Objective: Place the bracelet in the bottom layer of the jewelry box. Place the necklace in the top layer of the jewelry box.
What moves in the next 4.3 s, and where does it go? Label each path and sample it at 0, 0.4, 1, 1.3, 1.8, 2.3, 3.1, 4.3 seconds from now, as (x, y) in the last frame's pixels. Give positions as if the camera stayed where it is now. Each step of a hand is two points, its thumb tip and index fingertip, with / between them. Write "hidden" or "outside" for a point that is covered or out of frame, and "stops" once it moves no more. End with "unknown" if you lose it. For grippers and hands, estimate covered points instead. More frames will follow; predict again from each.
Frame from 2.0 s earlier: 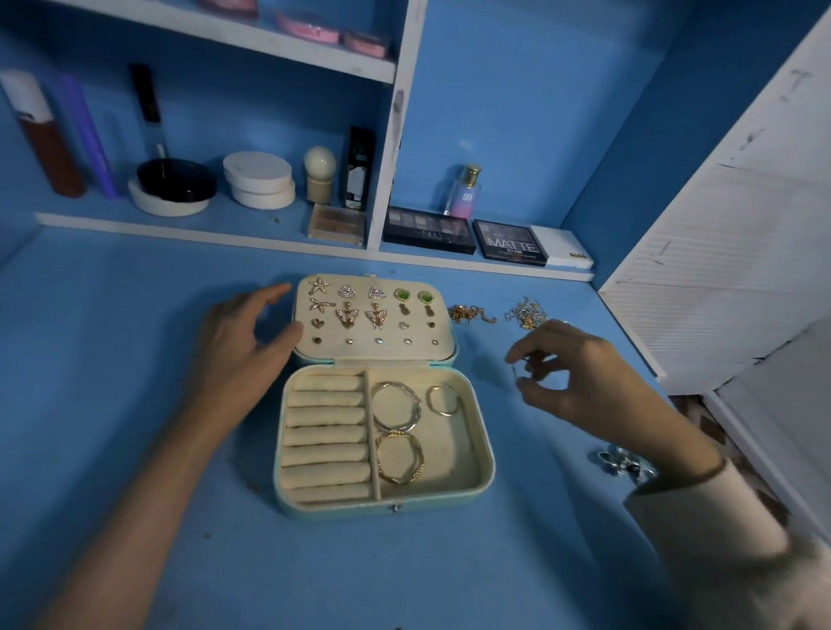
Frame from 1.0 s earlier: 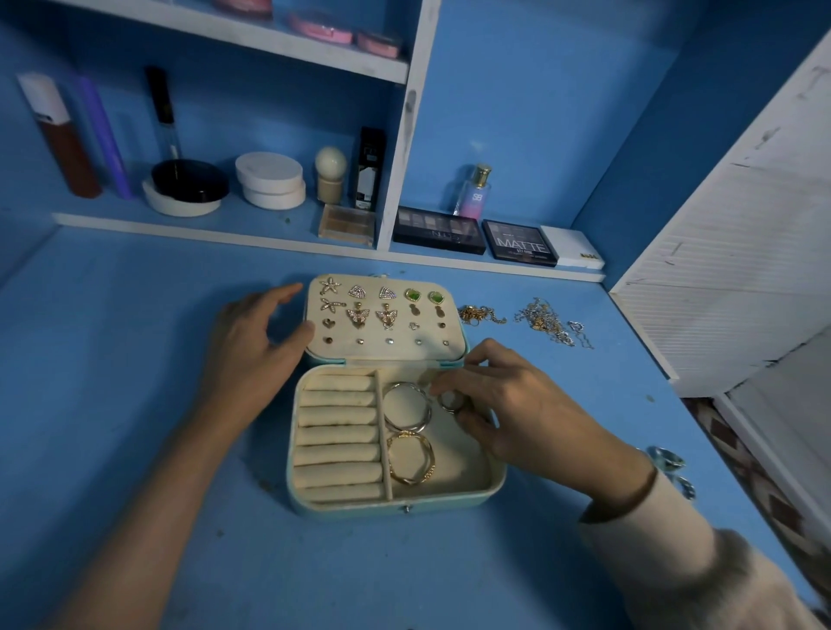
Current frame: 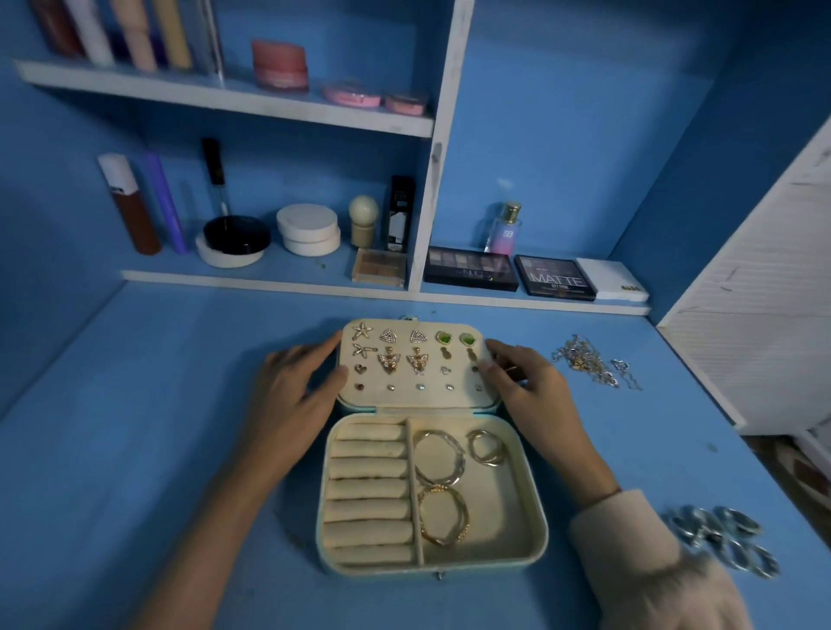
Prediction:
thin gold chain necklace: (526, 358) (526, 358) (526, 358) (526, 358) hidden hidden hidden (528, 377)
left hand: (348, 366)/(342, 325) (327, 343)/(345, 315) (312, 336)/(329, 314) (315, 333)/(330, 313) (341, 350)/(337, 330) (350, 331)/(360, 322) (350, 335)/(364, 315) (349, 336)/(365, 315)
right hand: (481, 360)/(484, 339) (498, 349)/(495, 324) (527, 404)/(519, 391) (535, 451)/(518, 425) (519, 387)/(514, 366) (493, 370)/(490, 362) (505, 363)/(506, 355) (529, 376)/(534, 376)

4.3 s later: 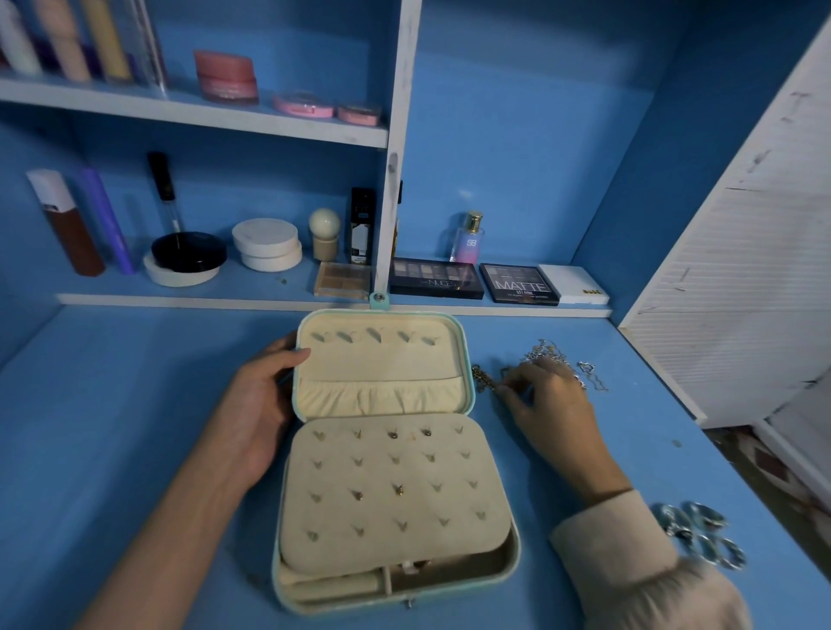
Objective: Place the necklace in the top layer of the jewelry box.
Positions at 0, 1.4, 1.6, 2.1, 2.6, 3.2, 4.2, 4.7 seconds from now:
thin gold chain necklace: (497, 384) (524, 349) (546, 329) (531, 330) (415, 335) (331, 346) (334, 356) (322, 351)
left hand: (310, 353)/(327, 330) (312, 352)/(329, 328) (313, 352)/(327, 326) (312, 353)/(326, 329) (337, 363)/(315, 317) (342, 378)/(323, 316) (338, 361)/(323, 314) (315, 329)/(325, 309)
right hand: (498, 384)/(504, 383) (546, 303)/(529, 297) (568, 273)/(547, 263) (550, 269)/(537, 246) (413, 266)/(391, 252) (341, 286)/(307, 288) (356, 377)/(345, 366) (335, 393)/(310, 361)

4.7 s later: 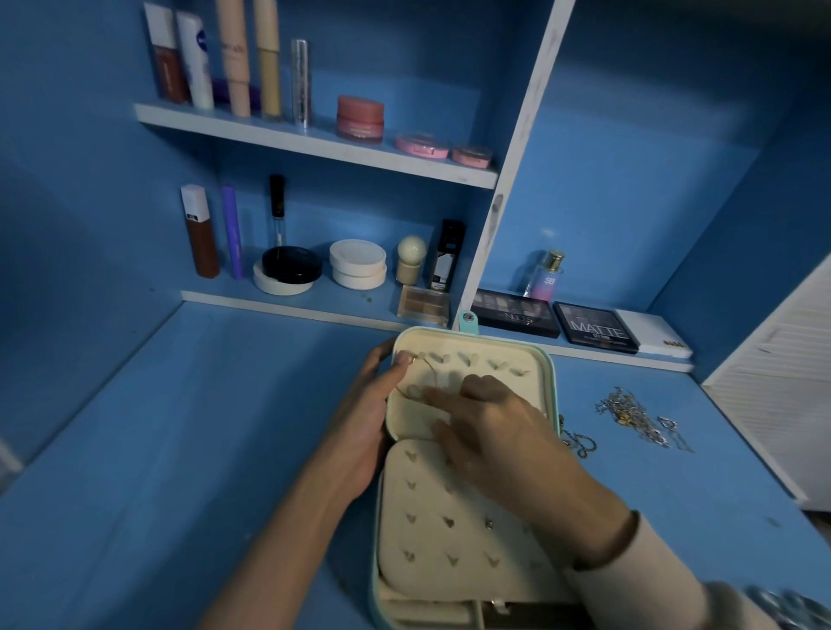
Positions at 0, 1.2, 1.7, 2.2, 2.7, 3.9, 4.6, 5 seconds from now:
right hand: (429, 416)/(406, 382) (426, 420)/(417, 401) (418, 430)/(415, 420) (420, 432)/(403, 385) (420, 432)/(400, 383) (440, 413)/(436, 382) (576, 424)/(572, 429) (567, 434)/(565, 436)

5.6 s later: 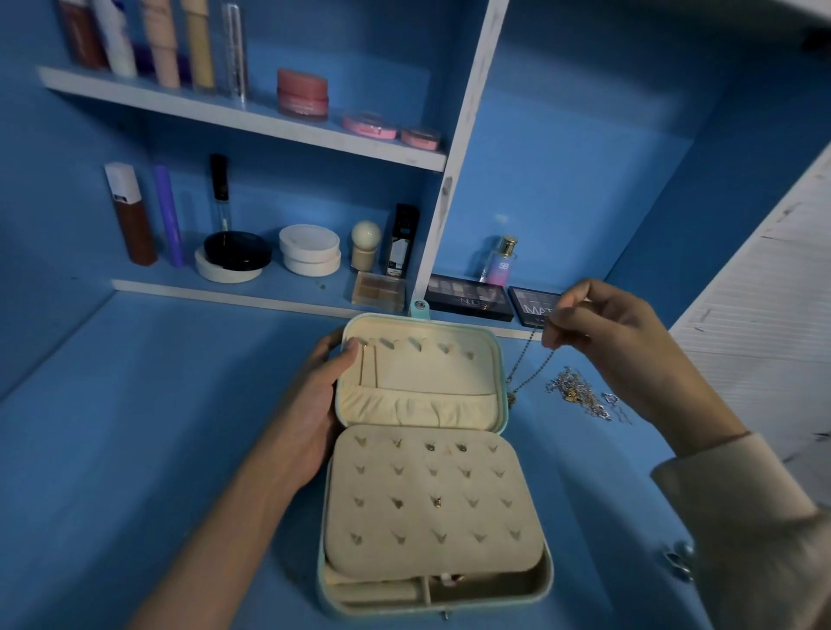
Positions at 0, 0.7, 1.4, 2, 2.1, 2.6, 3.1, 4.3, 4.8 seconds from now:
beaded chain necklace: (531, 362) (441, 362) (393, 367) stops
right hand: (550, 312)/(557, 316) (433, 313)/(425, 289) (406, 324)/(378, 322) (424, 364)/(411, 348) (425, 382)/(419, 370) (426, 401)/(435, 405) (417, 410)/(411, 379) (410, 415)/(392, 374) (409, 415)/(397, 367)

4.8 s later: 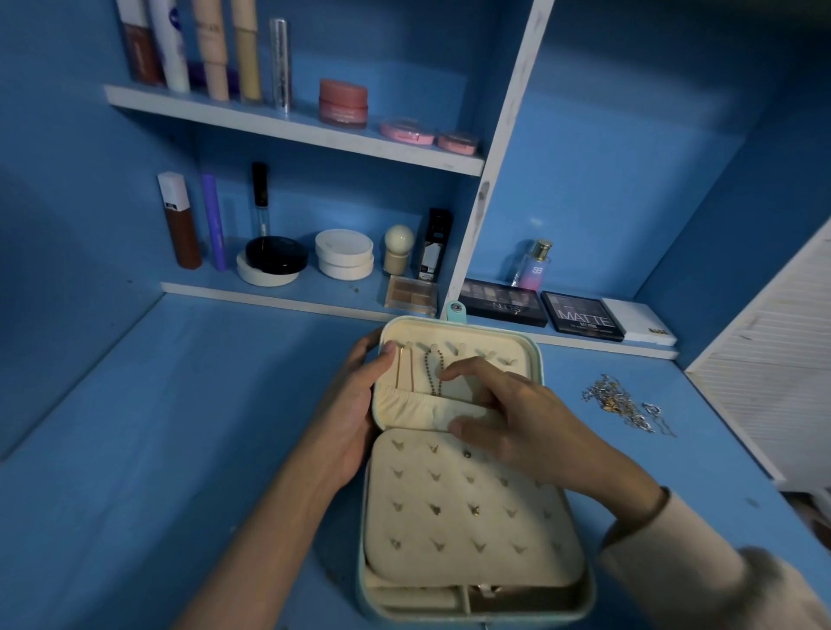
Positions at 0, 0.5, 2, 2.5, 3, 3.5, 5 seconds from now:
thick gold chain necklace: hidden hidden (549, 406) (549, 407) (580, 358) (584, 359) (471, 377)
right hand: (445, 421)/(433, 372) (445, 420)/(430, 372) (553, 361)/(551, 361) (545, 405)/(552, 408) (603, 320)/(601, 323) (600, 306)/(597, 299) (487, 329)/(463, 309)

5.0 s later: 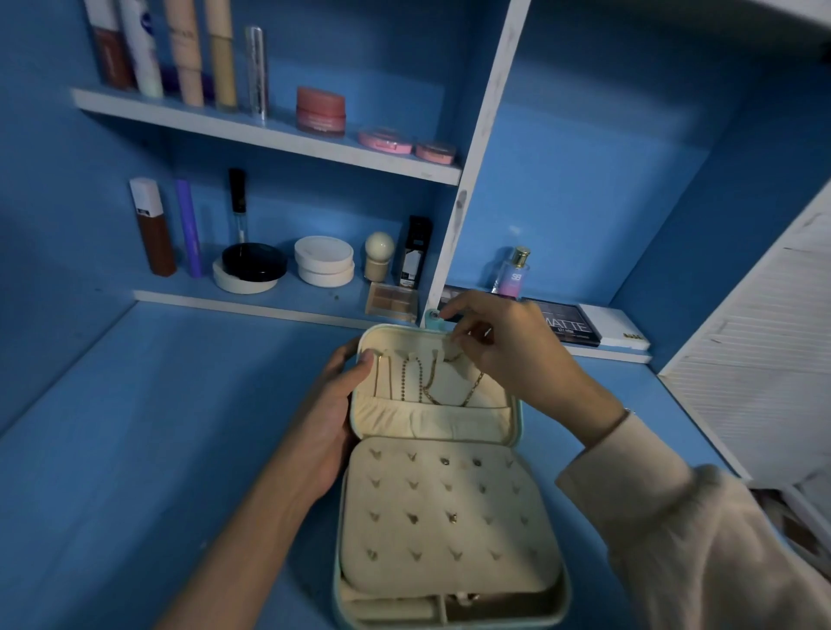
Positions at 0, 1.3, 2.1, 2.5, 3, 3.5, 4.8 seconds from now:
right hand: (465, 336)/(441, 316) (477, 416)/(477, 406) (469, 426)/(445, 399) (468, 427)/(458, 400) (468, 426)/(444, 383) (468, 429)/(462, 410) (465, 428)/(434, 392)

